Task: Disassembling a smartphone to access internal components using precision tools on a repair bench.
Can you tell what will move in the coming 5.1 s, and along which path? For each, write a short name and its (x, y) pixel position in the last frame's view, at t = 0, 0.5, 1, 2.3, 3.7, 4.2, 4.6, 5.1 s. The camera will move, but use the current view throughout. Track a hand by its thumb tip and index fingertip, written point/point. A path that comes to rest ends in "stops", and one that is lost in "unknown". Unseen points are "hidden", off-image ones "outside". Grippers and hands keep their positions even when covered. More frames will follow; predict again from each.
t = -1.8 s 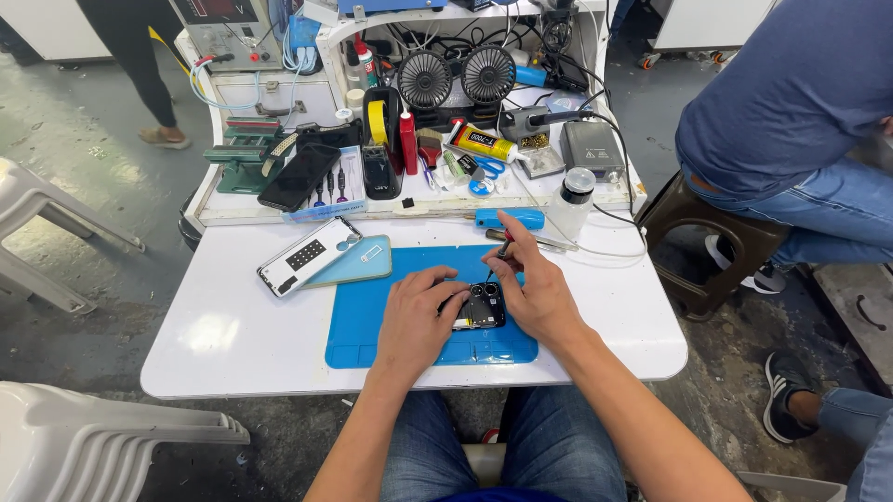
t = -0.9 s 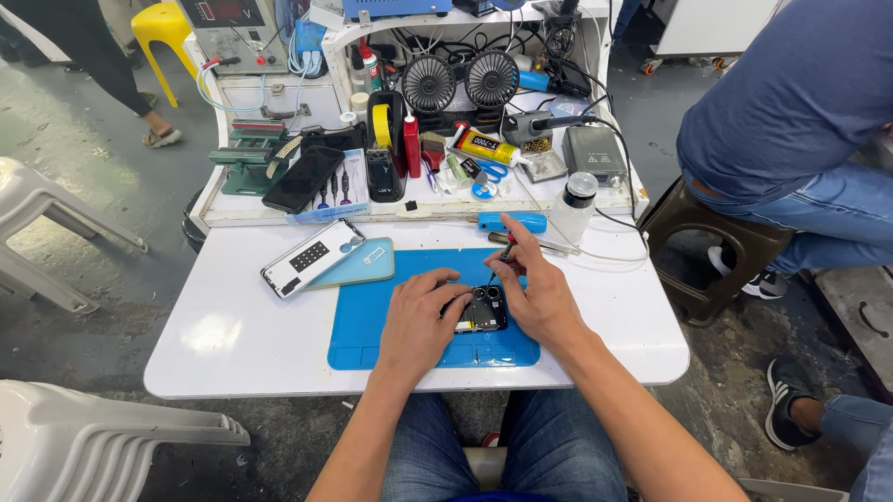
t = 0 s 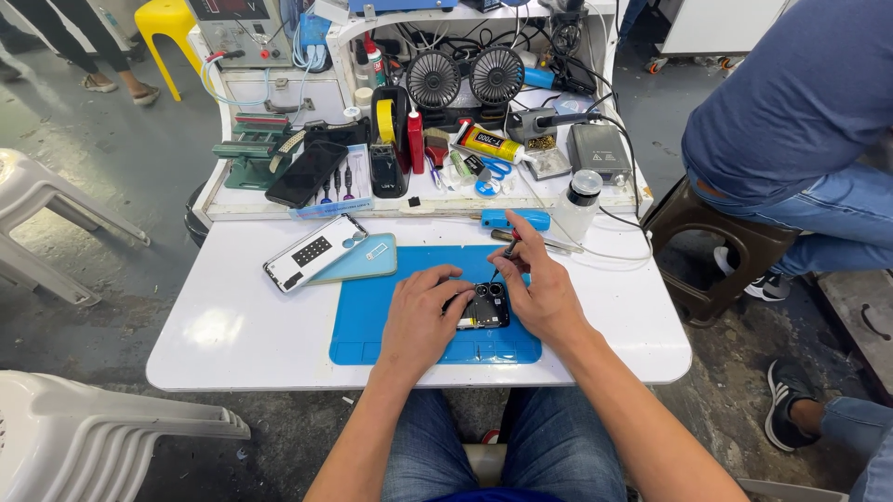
right hand: (501, 260)/(509, 211) (500, 260)/(509, 211) (500, 262)/(507, 213) (502, 260)/(509, 213) (501, 260)/(507, 214) (509, 257)/(518, 213) (507, 259)/(513, 216) (495, 264)/(488, 230)

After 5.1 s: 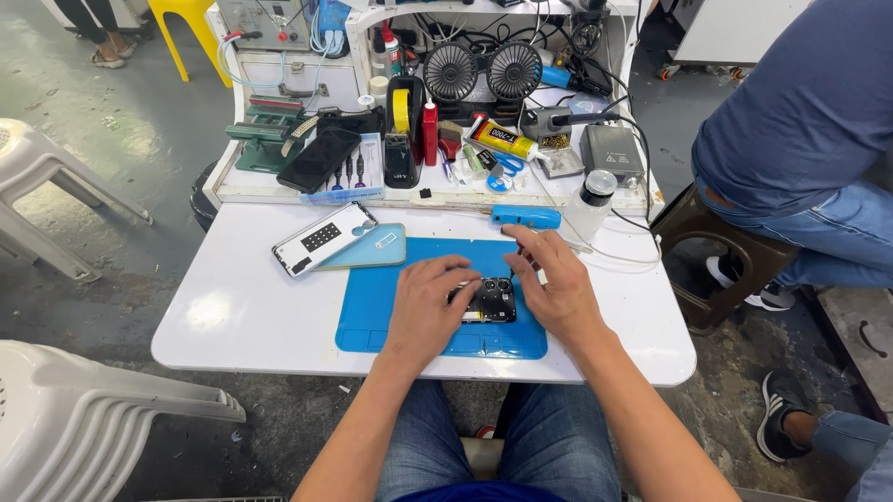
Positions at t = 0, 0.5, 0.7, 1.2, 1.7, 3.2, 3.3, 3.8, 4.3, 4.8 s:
left hand: (474, 283)/(477, 278) (379, 244)/(388, 240) (404, 246)/(412, 240) (495, 276)/(493, 277) (497, 282)/(490, 279) (389, 237)/(385, 243) (393, 235)/(393, 237) (478, 271)/(489, 260) (483, 277)/(485, 269) (484, 279)/(486, 270)
right hand: (510, 261)/(505, 226) (513, 255)/(500, 224) (521, 252)/(509, 222) (533, 251)/(521, 223) (532, 252)/(523, 221) (523, 256)/(515, 227) (527, 254)/(515, 226) (526, 256)/(516, 225) (525, 257)/(536, 212) (520, 258)/(528, 214)

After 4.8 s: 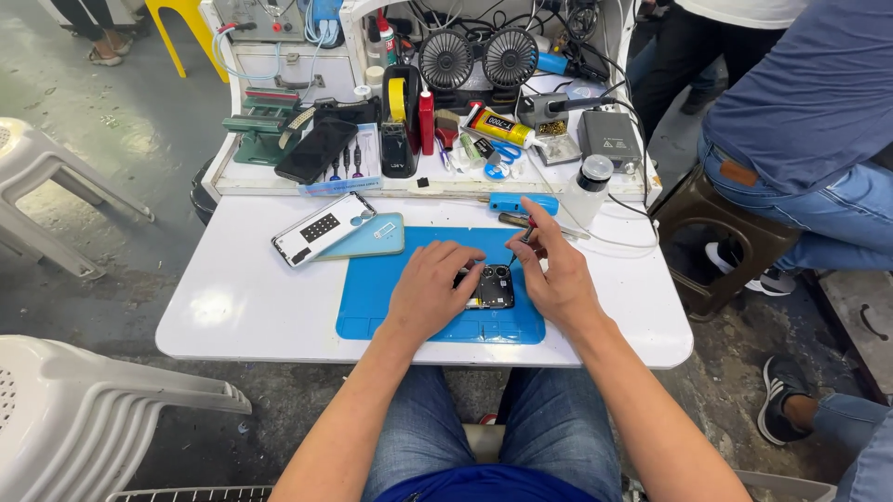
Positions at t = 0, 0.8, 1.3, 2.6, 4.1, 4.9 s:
precision screwdriver with red cap: (522, 243) (511, 245) (523, 245) (522, 246) (492, 264) (490, 262)
left hand: (482, 266)/(484, 258) (482, 267)/(483, 259) (485, 271)/(485, 262) (482, 269)/(484, 261) (389, 228)/(391, 224) (455, 269)/(465, 260)
right hand: (517, 244)/(524, 200) (511, 251)/(500, 212) (520, 251)/(528, 205) (520, 250)/(530, 204) (483, 270)/(473, 236) (493, 254)/(476, 230)

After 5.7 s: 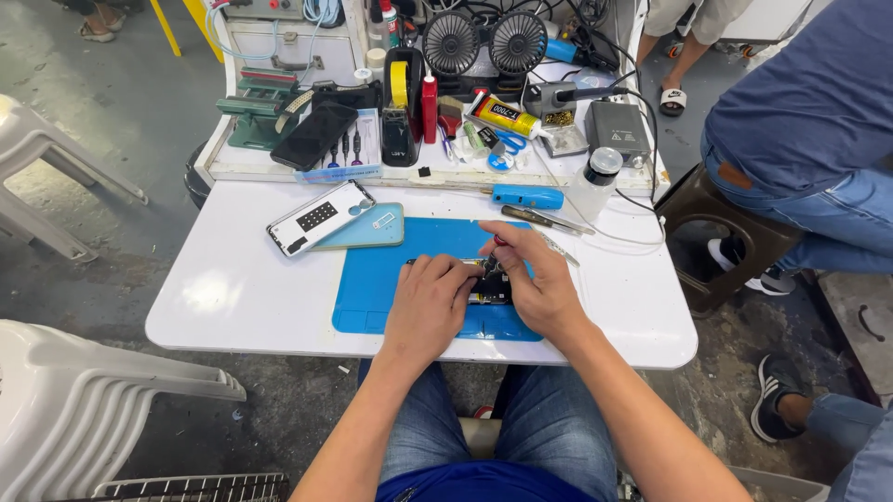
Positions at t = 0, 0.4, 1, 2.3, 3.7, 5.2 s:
precision screwdriver with red cap: (493, 257) (491, 257) (500, 259) (491, 262) (525, 250) (499, 244)
left hand: (472, 282)/(477, 278) (472, 281)/(477, 279) (472, 284)/(475, 278) (471, 284)/(482, 280) (477, 286)/(479, 281) (513, 266)/(505, 247)
right hand: (494, 254)/(482, 224) (489, 263)/(480, 225) (492, 268)/(501, 220) (498, 259)/(484, 226) (516, 258)/(528, 213) (507, 253)/(499, 217)

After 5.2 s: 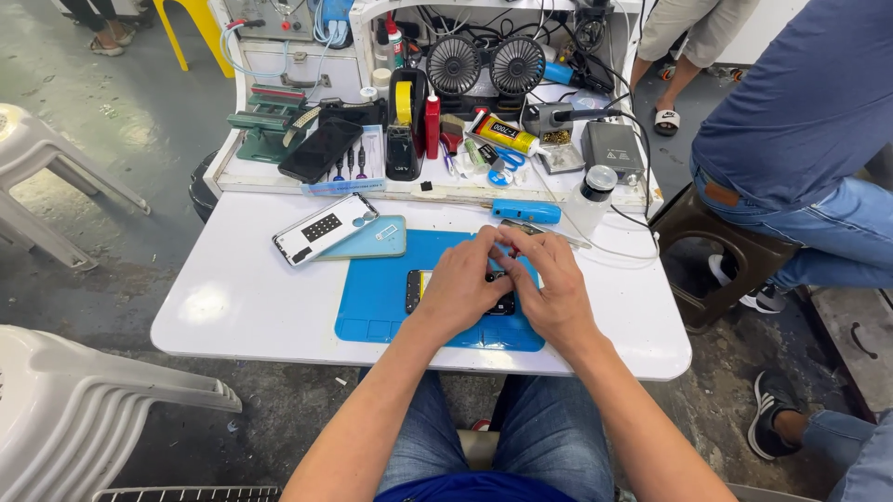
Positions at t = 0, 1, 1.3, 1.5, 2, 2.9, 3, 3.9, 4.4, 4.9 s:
precision screwdriver with red cap: (502, 254) (527, 260) (528, 261) (531, 261) (531, 262) (518, 271) (518, 273) (509, 270) (515, 272) (522, 272)
left hand: (515, 276)/(507, 257) (493, 290)/(496, 284) (494, 292)/(495, 284) (496, 292)/(497, 282) (498, 294)/(499, 283) (470, 275)/(473, 273) (430, 259)/(433, 256) (509, 285)/(522, 278) (492, 291)/(497, 285) (494, 295)/(497, 289)
right hand: (510, 262)/(502, 228) (519, 272)/(531, 226) (520, 271)/(536, 225) (522, 268)/(539, 222) (523, 268)/(542, 222) (514, 276)/(507, 245) (517, 277)/(506, 246) (510, 272)/(498, 246) (517, 271)/(510, 237) (519, 279)/(526, 235)

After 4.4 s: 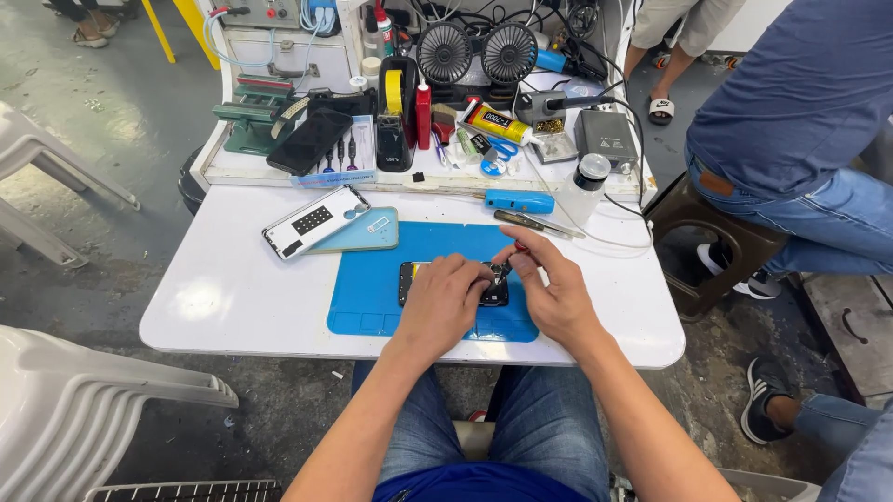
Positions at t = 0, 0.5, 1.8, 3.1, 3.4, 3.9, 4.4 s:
precision screwdriver with red cap: (507, 261) (513, 262) (518, 253) (506, 248) (508, 251) (519, 250) (517, 246)
left hand: (484, 280)/(489, 275) (486, 285)/(489, 279) (373, 235)/(381, 229) (470, 275)/(477, 269) stops
right hand: (508, 260)/(500, 225) (511, 268)/(517, 224) (513, 255)/(506, 222) (508, 246)/(497, 212) (512, 252)/(503, 215) (511, 255)/(529, 208) (511, 253)/(529, 205)

